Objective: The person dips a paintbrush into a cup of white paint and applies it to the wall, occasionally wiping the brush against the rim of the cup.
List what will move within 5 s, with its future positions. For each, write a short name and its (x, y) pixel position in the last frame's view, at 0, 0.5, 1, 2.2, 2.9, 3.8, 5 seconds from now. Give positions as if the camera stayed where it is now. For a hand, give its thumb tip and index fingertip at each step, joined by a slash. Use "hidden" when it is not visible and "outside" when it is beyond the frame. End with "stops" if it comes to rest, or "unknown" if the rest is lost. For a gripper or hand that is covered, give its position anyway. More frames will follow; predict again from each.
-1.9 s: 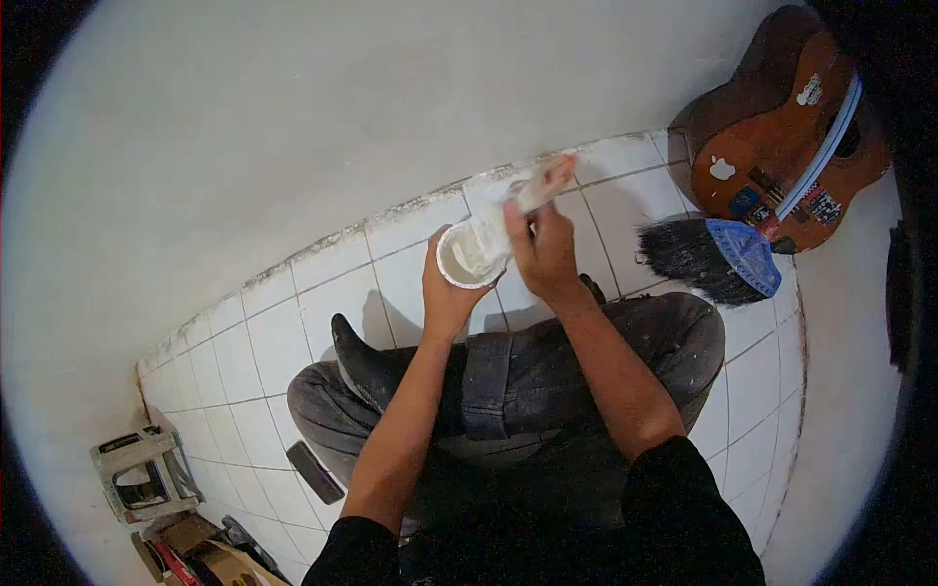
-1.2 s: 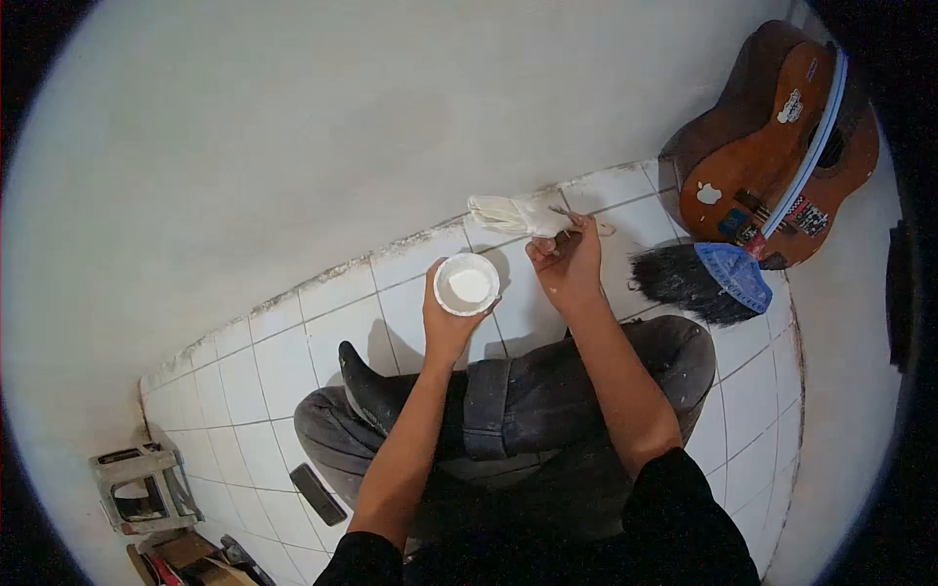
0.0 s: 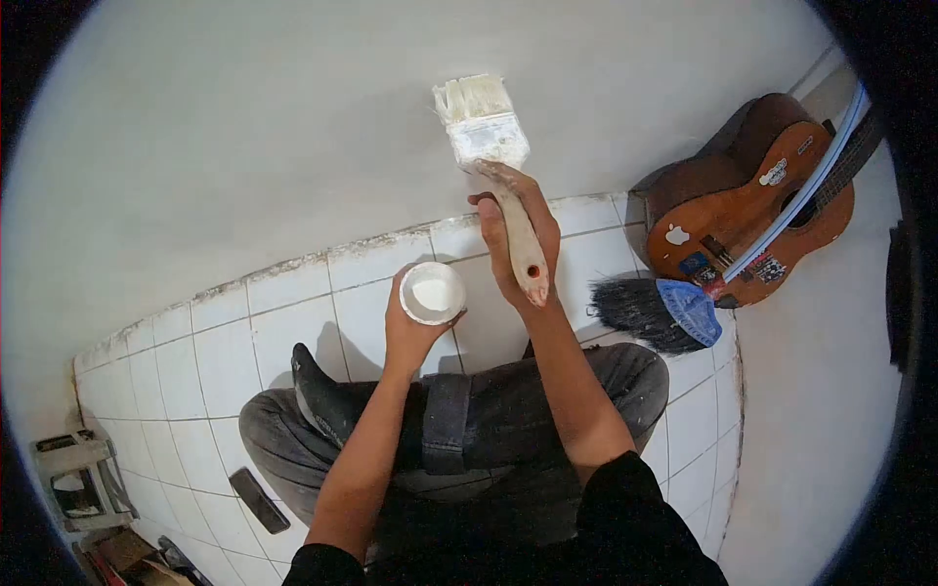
wide paintbrush with red-tipped handle: (497, 173) (500, 206) (481, 201) (461, 265) (446, 270) (485, 251) (492, 204)
right hand: (481, 204)/(486, 169) (486, 218)/(493, 191) (471, 212)/(473, 189) (444, 279)/(458, 266) (431, 279)/(445, 268) (498, 226)/(489, 230) (485, 213)/(486, 191)

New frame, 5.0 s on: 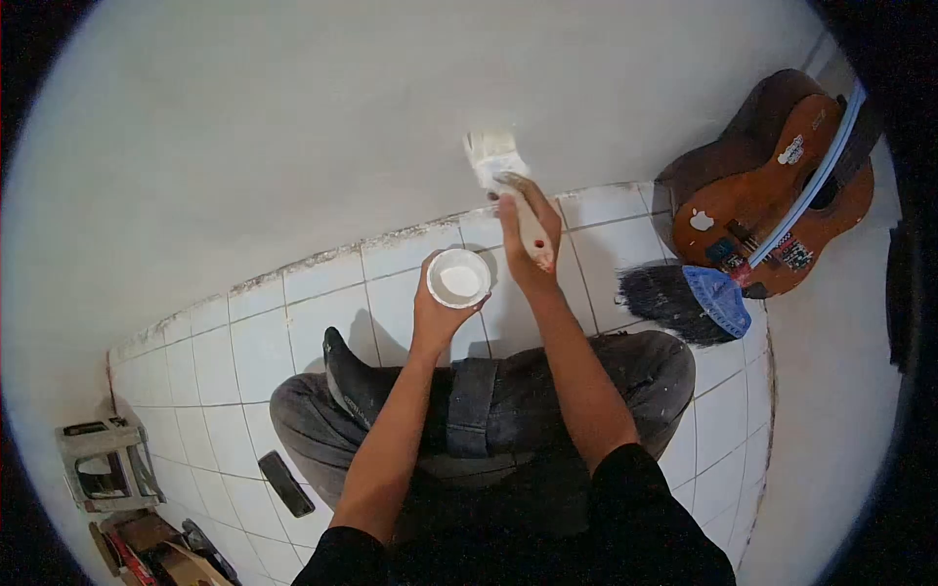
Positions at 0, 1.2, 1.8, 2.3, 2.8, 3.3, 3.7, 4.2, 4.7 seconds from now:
wide paintbrush with red-tipped handle: (510, 189) (524, 199) (473, 236) (464, 246) (466, 245) (520, 224) (554, 211) (499, 206) (493, 215)
right hand: (503, 198)/(505, 177) (518, 202)/(519, 191) (458, 255)/(473, 249) (448, 266)/(459, 221) (453, 260)/(472, 257) (530, 198)/(526, 201) (576, 195)/(559, 192) (482, 224)/(493, 195) (501, 227)/(491, 211)

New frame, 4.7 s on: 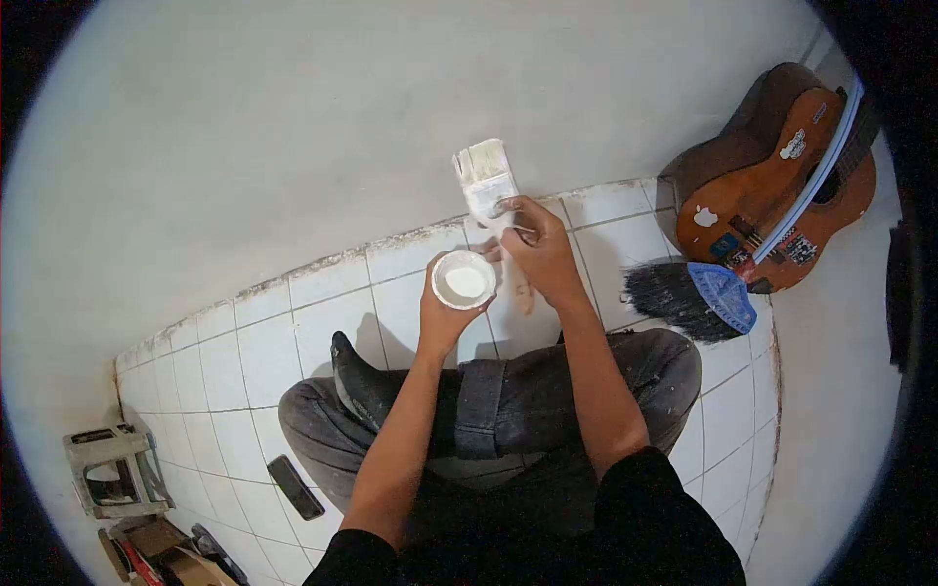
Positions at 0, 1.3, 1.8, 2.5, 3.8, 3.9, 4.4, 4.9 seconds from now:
white paint cup: (463, 280) (436, 273) (438, 274) (405, 279) (464, 281) (464, 281) (464, 281) (446, 275)
wide paintbrush with red-tipped handle: (497, 217) (514, 203) (484, 200) (467, 248) (486, 258) (485, 258) (481, 259) (526, 235)
left hand: (494, 299)/(454, 254) (472, 282)/(422, 254) (473, 283)/(423, 254) (437, 275)/(385, 265) (489, 300)/(448, 255) (490, 301)/(448, 255) (489, 299)/(447, 254) (482, 288)/(431, 252)
right hand: (505, 229)/(495, 213) (517, 213)/(510, 198) (487, 212)/(478, 197) (466, 247)/(458, 233) (472, 271)/(491, 266) (470, 275)/(489, 265) (465, 275)/(483, 268) (549, 224)/(537, 230)

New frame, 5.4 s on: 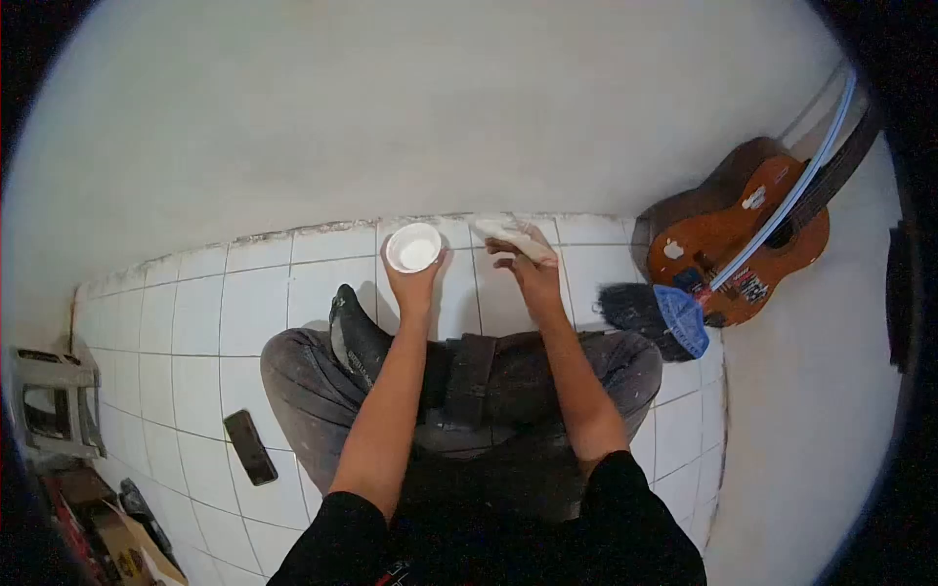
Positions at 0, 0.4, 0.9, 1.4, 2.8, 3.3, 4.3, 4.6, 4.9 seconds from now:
white paint cup: (413, 248) (330, 216) (304, 238) (305, 238) (333, 237) (330, 238) stops
wide paintbrush with red-tipped handle: (514, 240) (486, 245) (451, 206) (451, 201) (418, 200) (341, 213) (394, 213) (426, 221) (404, 176)
left hand: (449, 251)/(399, 232) (367, 222)/(324, 200) (332, 234)/(290, 227) (333, 235)/(289, 229) (355, 245)/(314, 219) (354, 240)/(311, 217) stops
right hand: (517, 242)/(509, 227) (489, 251)/(484, 241) (451, 207)/(452, 203) (449, 205)/(451, 201) (409, 198)/(415, 184) (329, 215)/(342, 205) (398, 201)/(394, 199) (431, 220)/(433, 209) (395, 180)/(400, 169)

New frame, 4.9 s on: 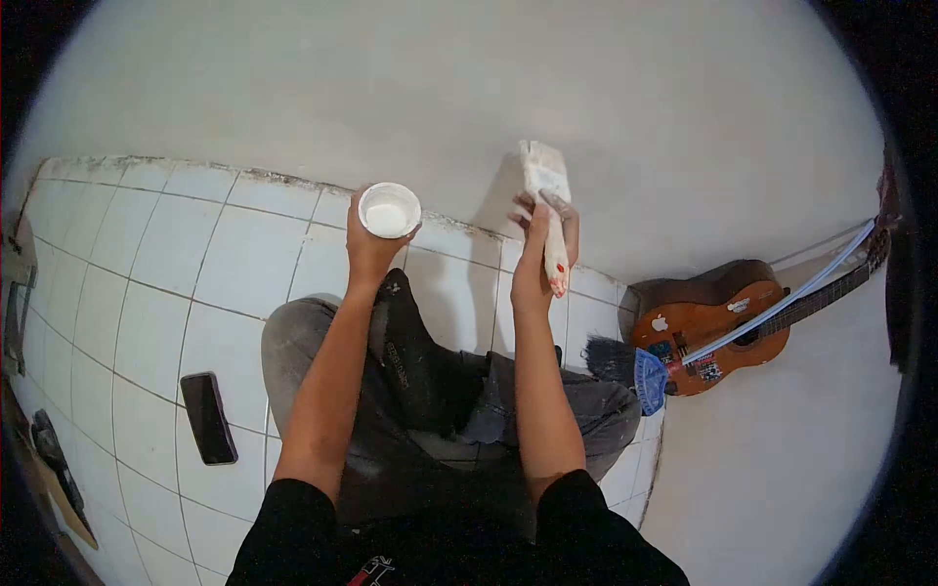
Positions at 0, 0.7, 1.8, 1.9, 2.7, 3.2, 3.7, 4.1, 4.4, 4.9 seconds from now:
white paint cup: (390, 211) (390, 211) (399, 215) (402, 215) (414, 222) (413, 221) (411, 220) (411, 219) (410, 219) (396, 212)
wide paintbrush with red-tipped handle: (550, 204) (550, 180) (533, 228) (534, 221) (449, 215) (451, 214) (489, 228) (497, 236) (505, 236) (527, 184)
left hand: (416, 225)/(378, 189) (419, 225)/(382, 190) (424, 232)/(389, 187) (426, 233)/(391, 186) (435, 239)/(406, 191) (435, 239)/(404, 189) (433, 242)/(399, 189) (433, 241)/(399, 189) (433, 241)/(399, 189) (425, 231)/(388, 184)
right hand: (546, 205)/(541, 193) (547, 179)/(545, 172) (537, 222)/(538, 214) (548, 218)/(550, 209) (435, 215)/(445, 208) (440, 213)/(446, 206) (528, 235)/(516, 235) (521, 240)/(507, 242) (529, 245)/(512, 239) (515, 189)/(520, 167)

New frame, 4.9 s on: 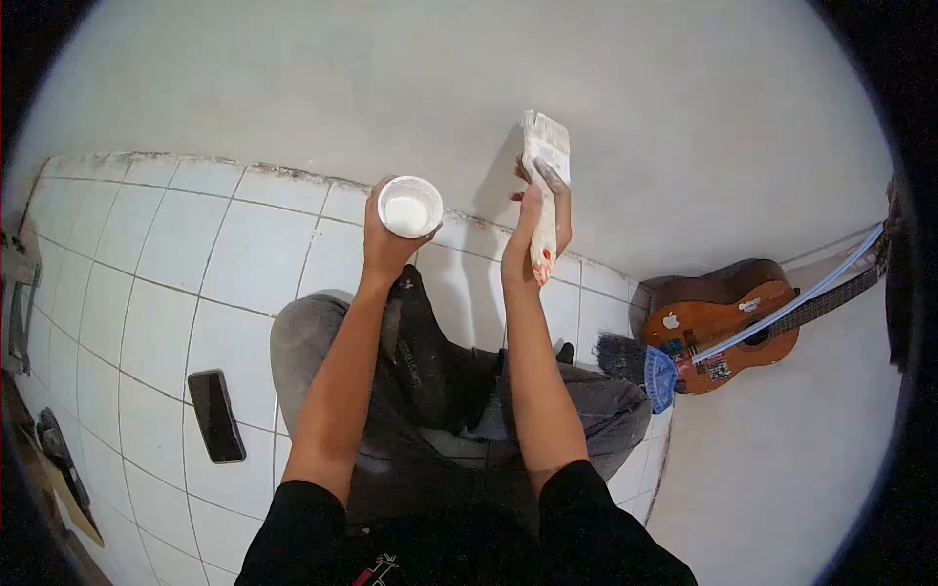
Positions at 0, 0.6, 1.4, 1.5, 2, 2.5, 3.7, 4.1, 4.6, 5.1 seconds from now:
wide paintbrush with red-tipped handle: (545, 180) (533, 181) (547, 160) (531, 154) (519, 197) (518, 196) (510, 236) (517, 206) (458, 204) (479, 209)
right hand: (534, 185)/(538, 162) (522, 184)/(523, 165) (539, 160)/(538, 139) (523, 156)/(522, 142) (513, 192)/(508, 182) (508, 200)/(508, 188) (500, 234)/(504, 223) (513, 198)/(518, 182) (446, 203)/(452, 200) (468, 205)/(468, 200)

